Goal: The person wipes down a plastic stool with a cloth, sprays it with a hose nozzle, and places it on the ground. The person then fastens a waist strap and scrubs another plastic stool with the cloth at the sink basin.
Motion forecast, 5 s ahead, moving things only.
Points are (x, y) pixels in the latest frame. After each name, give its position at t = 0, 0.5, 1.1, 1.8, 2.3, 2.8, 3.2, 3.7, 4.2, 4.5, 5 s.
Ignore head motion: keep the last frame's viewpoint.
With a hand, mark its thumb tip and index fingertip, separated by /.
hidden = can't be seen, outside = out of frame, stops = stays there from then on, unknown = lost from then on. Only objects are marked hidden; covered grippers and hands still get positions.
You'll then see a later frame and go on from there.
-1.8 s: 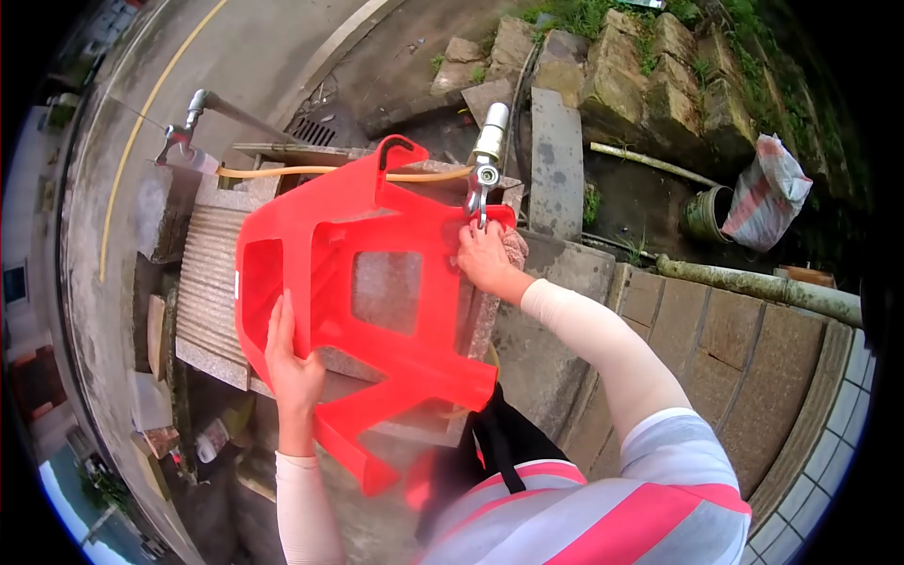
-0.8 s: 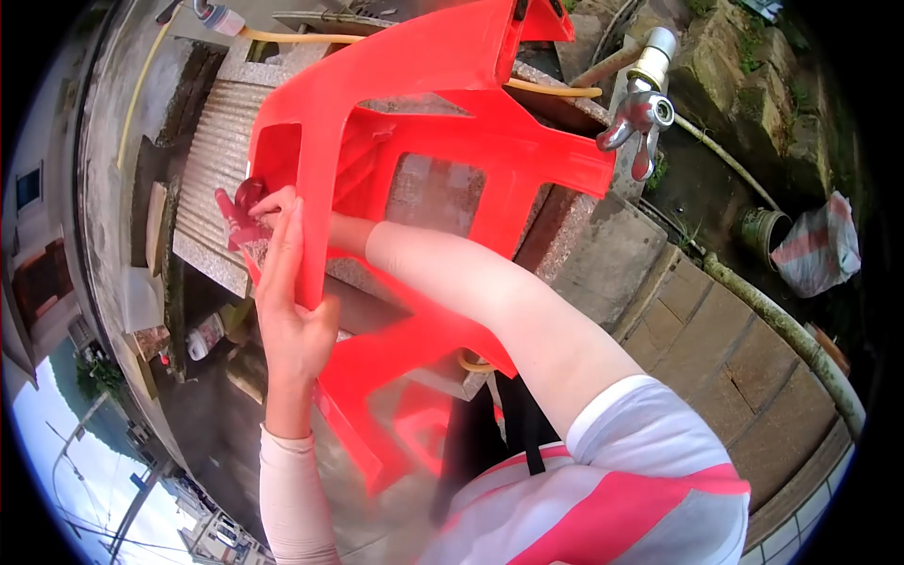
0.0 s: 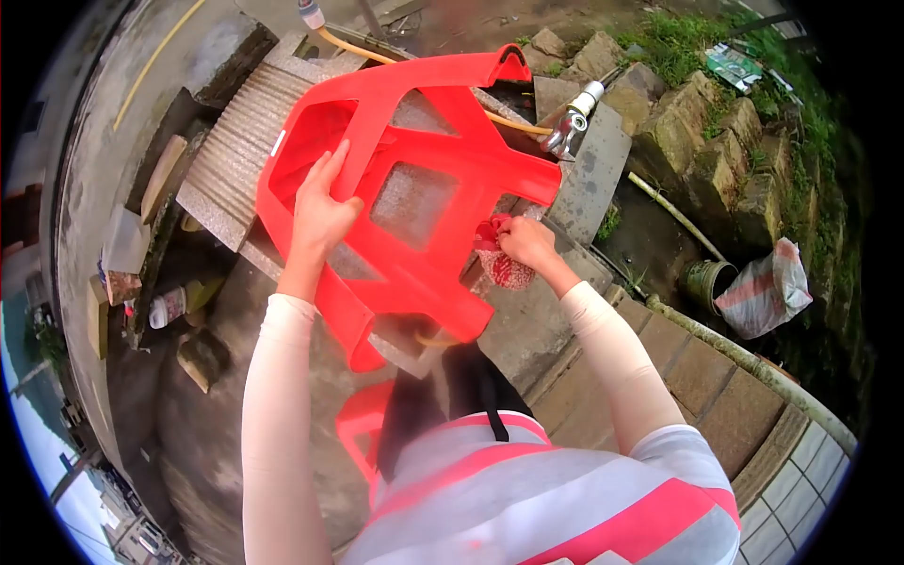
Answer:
red plastic stool: (381, 205) (376, 234) (292, 258) (172, 163) (176, 156) (161, 169) stops
red patterned cloth: (501, 254) (522, 299) (527, 297) (453, 216) stops
green hose spray nozzle: hidden hidden hidden (419, 312) (426, 300) (396, 302) (324, 323) (359, 366) (370, 320) (373, 322) (433, 313)
left hand: (352, 198)/(341, 141) (334, 221)/(323, 171) (142, 293)/(154, 223) (67, 203)/(85, 188) (84, 192)/(103, 188) (79, 222)/(102, 214) (238, 323)/(265, 319) (337, 376)/(372, 347) (356, 322)/(380, 301) (363, 326)/(386, 319) (328, 66)/(321, 50)
right hand: (504, 236)/(501, 234) (528, 290)/(520, 284) (542, 296)/(529, 290) (431, 326)/(437, 324) (407, 327)/(411, 311) (405, 313)/(412, 304) (357, 372)/(355, 339) (382, 419)/(376, 373) (373, 385)/(371, 347) (375, 386)/(372, 345) (423, 342)/(430, 330)

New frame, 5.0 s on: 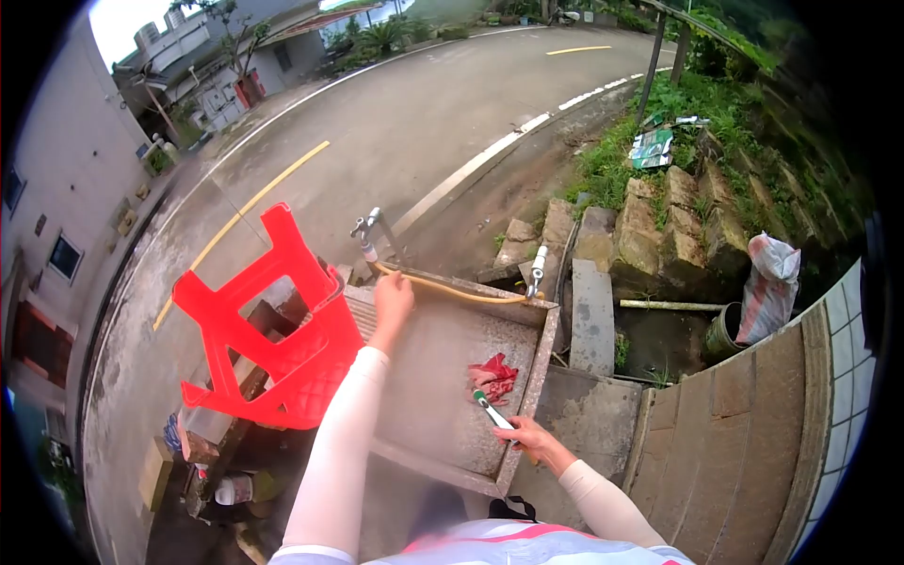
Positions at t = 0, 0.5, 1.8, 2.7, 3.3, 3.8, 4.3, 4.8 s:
green hose spray nozzle: (496, 415) (501, 437) (505, 411) (389, 370) (387, 387) (377, 367) (374, 420) (355, 465)
left hand: (406, 280)/(398, 272) (364, 232)/(361, 235) (417, 235)/(399, 226) (332, 330)/(344, 337) (323, 357)/(340, 351) (350, 444)/(345, 429) (378, 516)/(376, 507) (404, 541)/(404, 534)
right hand: (494, 431)/(497, 430) (499, 459)/(502, 450) (506, 437)/(507, 431) (402, 409)/(405, 402) (390, 425)/(400, 415) (384, 400)/(401, 397) (382, 453)/(397, 421) (360, 485)/(379, 457)

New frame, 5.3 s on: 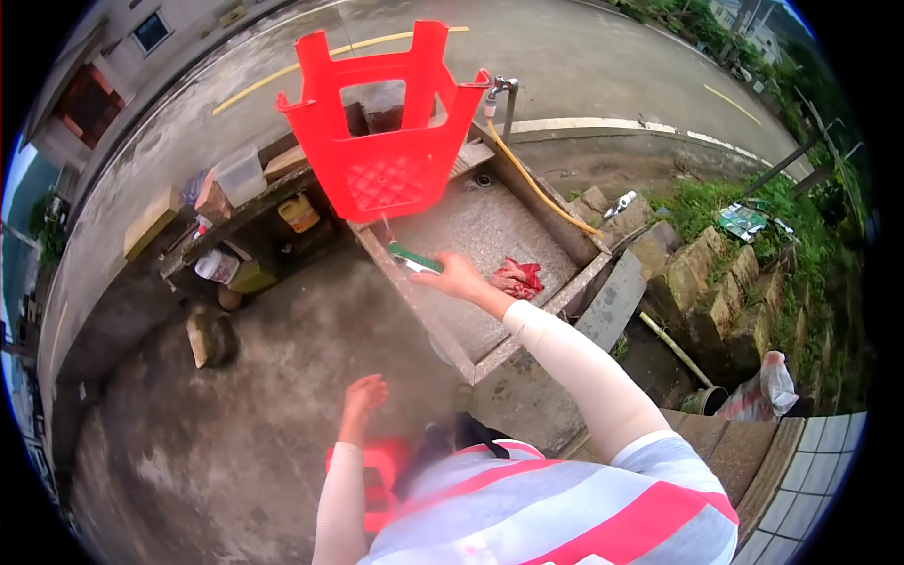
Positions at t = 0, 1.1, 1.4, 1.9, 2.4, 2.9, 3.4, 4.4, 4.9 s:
red plastic stool: (381, 138) (381, 138) (381, 138) (398, 125) (413, 128) (416, 124) (425, 139) (421, 131) (418, 130)
green hose spray nozzle: (414, 260) (343, 231) (355, 201) (356, 86) (420, 51) (418, 24) (419, 42) (341, 66) (381, 104)
left hand: (374, 382)/(378, 376) (268, 311)/(275, 309) (264, 260)/(273, 258) (320, 103)/(313, 88) (348, 94)/(348, 89) (344, 102)/(346, 98) (332, 95)/(339, 89) (329, 91)/(337, 82) (341, 117)/(339, 108)
right hand: (416, 279)/(434, 264) (327, 247)/(361, 246) (346, 225)/(367, 233) (347, 97)/(379, 126) (407, 62)/(441, 96) (405, 31)/(431, 62) (407, 47)/(430, 83) (327, 76)/(353, 105) (369, 109)/(391, 133)

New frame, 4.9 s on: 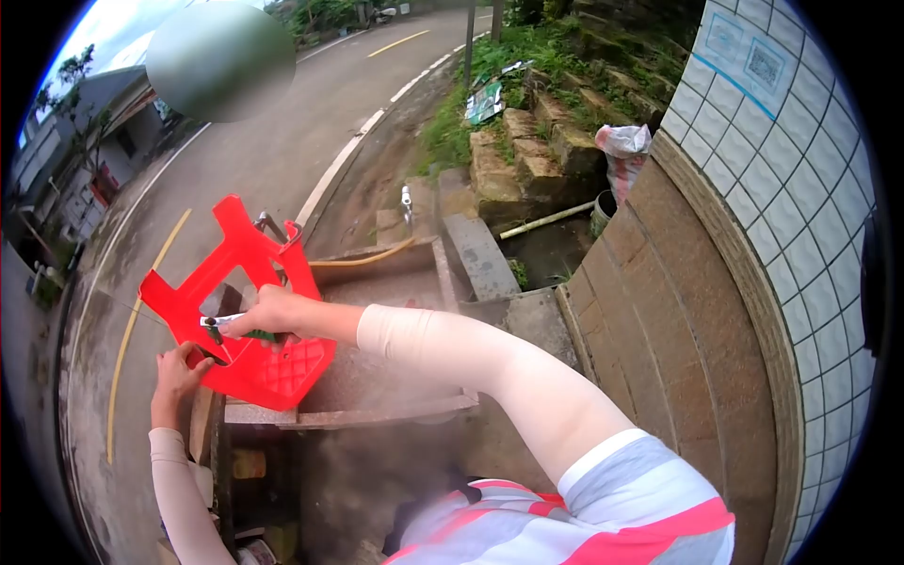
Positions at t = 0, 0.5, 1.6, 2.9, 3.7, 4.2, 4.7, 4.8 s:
red plastic stool: (247, 318) (241, 333) (245, 324) (270, 304) (318, 314) (250, 336) (236, 327) (236, 331)
green hose spray nozzle: (226, 323) (216, 316) (276, 325) (430, 308) (343, 268) (387, 292) (355, 329) (357, 334)
left hand: (204, 363)/(196, 358) (193, 372)/(188, 349) (243, 363)/(243, 331) (273, 286)/(269, 275) (339, 294)/(341, 297) (177, 318)/(183, 313) (187, 292)/(198, 291) (181, 298)/(192, 294)
right hand: (225, 335)/(250, 334) (211, 302)/(229, 322) (278, 338)/(306, 332) (439, 318)/(441, 327) (363, 288)/(357, 272) (401, 309)/(400, 314) (364, 352)/(369, 338) (367, 358)/(370, 341)

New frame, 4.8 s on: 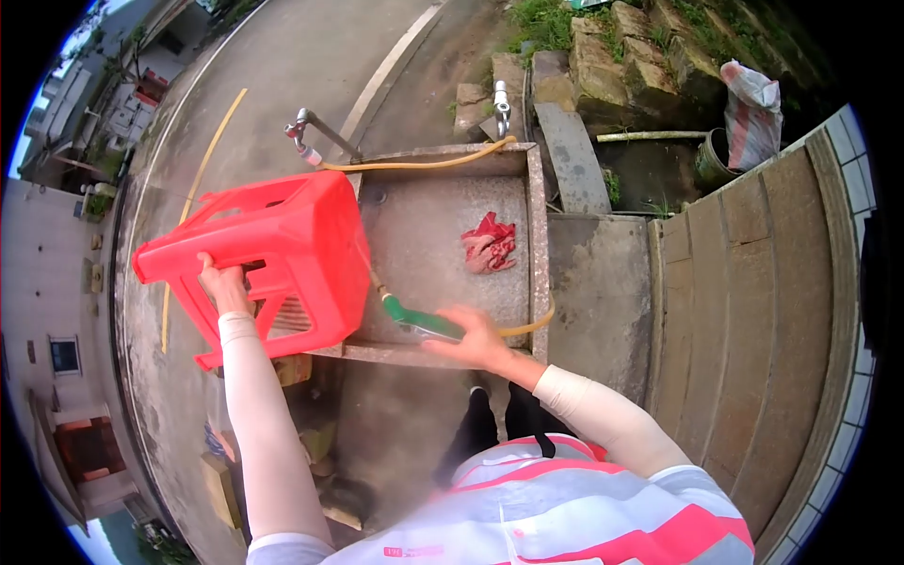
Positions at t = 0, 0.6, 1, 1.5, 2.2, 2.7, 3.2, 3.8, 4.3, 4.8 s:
red plastic stool: (271, 266) (276, 249) (220, 243) (177, 285) (211, 328) (245, 447) outside outside outside outside
green hose spray nozzle: (417, 319) (442, 314) (473, 325) (497, 340) (503, 341) (503, 341) hidden hidden hidden hidden
left hand: (196, 249)/(211, 238) (290, 241)/(275, 238) (103, 259)/(124, 240) (89, 357)/(93, 338) (96, 394)/(105, 373) (205, 548)/(196, 530) outside outside outside outside
right hand: (427, 349)/(434, 321) (449, 337)/(455, 316) (472, 343)/(486, 321) (503, 352)/(506, 338) (432, 316)/(437, 311) (360, 357)/(351, 338) (320, 492)/(335, 486) (345, 493)/(347, 484) (331, 561)/(332, 556) outside

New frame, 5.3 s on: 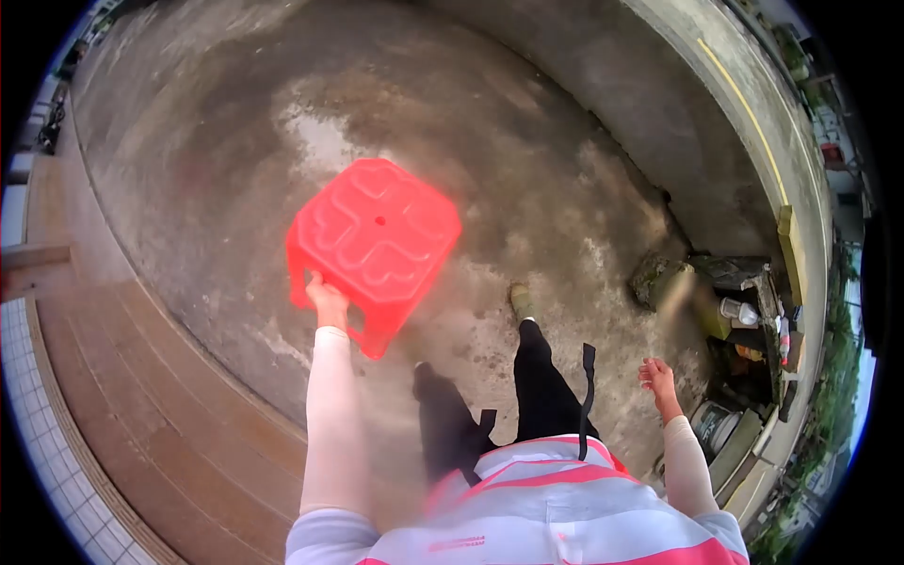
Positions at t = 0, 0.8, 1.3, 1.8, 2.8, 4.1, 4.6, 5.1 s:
red plastic stool: (374, 247) (360, 285) (385, 272) stops
red plastic stool: (583, 499) (583, 499) (583, 499) (583, 499) (589, 494) (744, 533) (798, 461) (799, 436)
left hand: (307, 269)/(320, 256) (385, 263)/(385, 254) unknown
right hand: (648, 358)/(642, 361) (564, 496)/(568, 490) unknown

